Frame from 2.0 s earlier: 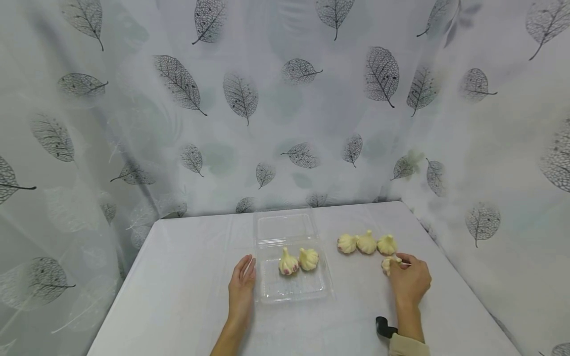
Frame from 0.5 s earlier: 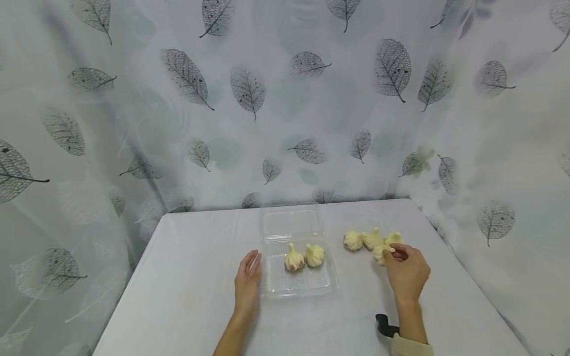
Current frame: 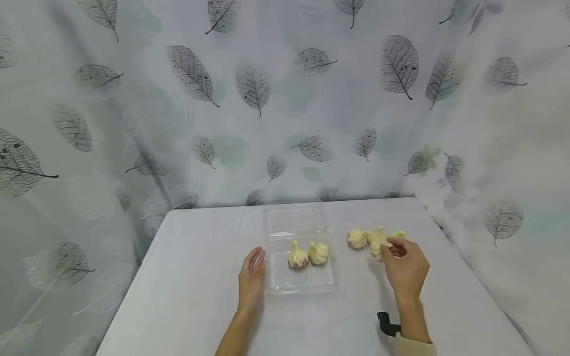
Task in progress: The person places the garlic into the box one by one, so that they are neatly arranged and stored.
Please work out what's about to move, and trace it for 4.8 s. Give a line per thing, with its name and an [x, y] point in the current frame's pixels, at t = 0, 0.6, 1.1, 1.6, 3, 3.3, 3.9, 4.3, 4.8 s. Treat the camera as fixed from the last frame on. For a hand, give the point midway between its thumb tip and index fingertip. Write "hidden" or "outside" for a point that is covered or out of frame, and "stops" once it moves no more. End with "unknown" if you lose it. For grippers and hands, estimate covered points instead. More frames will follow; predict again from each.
garlic bulb: [378, 250] [367, 245] [358, 243] [350, 244] [324, 248] [319, 248] [312, 249] [306, 251] [298, 253]
right hand: [389, 243] [377, 239] [367, 239] [359, 237] [329, 242] [325, 243] [317, 245] [310, 246] [303, 249]

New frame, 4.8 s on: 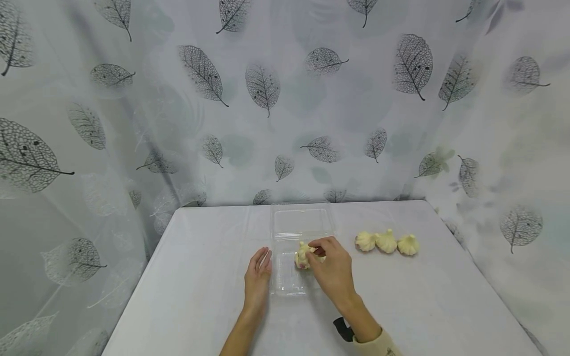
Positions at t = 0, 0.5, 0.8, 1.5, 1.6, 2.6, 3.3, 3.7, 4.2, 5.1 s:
garlic bulb: [305, 254] [300, 256] [296, 257] [290, 257] [289, 257] [283, 258] stops
right hand: [311, 251] [303, 253] [300, 253] [292, 251] [292, 251] [285, 253] [287, 255] [289, 254] [299, 250] [328, 237]

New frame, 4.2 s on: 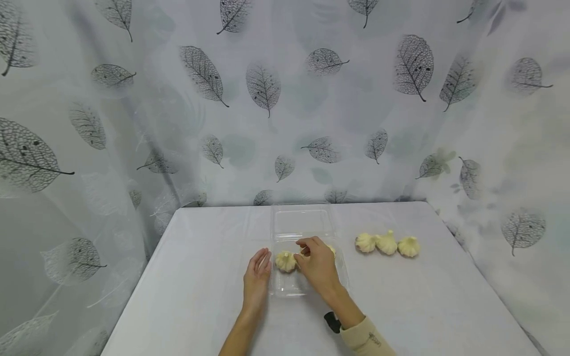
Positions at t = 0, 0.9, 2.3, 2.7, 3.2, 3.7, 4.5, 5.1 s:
right hand: [299, 251] [328, 238] [372, 235] [376, 238] [377, 240] [376, 242] [377, 238] [376, 235]

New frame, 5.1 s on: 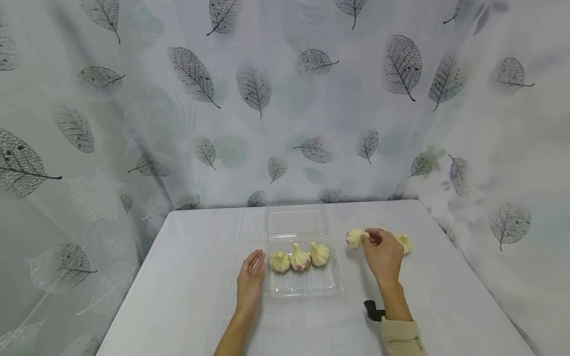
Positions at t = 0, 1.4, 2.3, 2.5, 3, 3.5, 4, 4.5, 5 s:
garlic bulb: [355, 238] [335, 244] [327, 253] [325, 257] [324, 262] [323, 269] [323, 275] stops
right hand: [368, 233] [347, 240] [338, 251] [337, 253] [335, 260] [332, 265] [331, 270] stops

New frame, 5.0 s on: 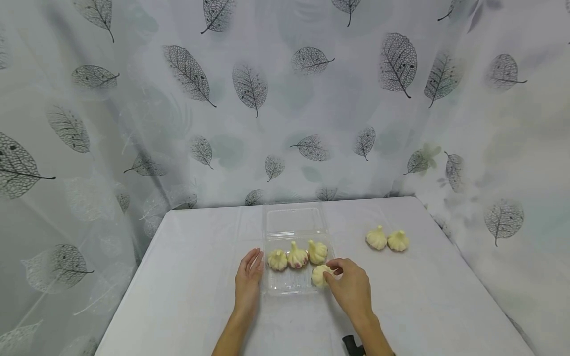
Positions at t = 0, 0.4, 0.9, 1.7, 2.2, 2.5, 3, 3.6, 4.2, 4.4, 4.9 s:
right hand: [328, 271] [332, 266] [351, 248] [373, 235] [380, 233] [381, 230] [380, 229] [380, 230] [379, 228] stops

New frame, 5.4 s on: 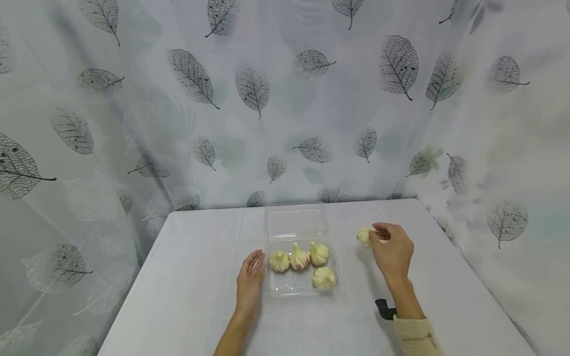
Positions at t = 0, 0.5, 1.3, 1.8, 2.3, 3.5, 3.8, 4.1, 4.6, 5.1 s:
garlic bulb: [365, 236] [360, 238] [349, 243] [343, 246] [337, 247] [322, 253] [318, 254] [315, 257] [308, 260] [301, 264]
right hand: [377, 229] [372, 230] [358, 235] [352, 238] [345, 240] [330, 247] [326, 248] [322, 250] [315, 254] [308, 259]

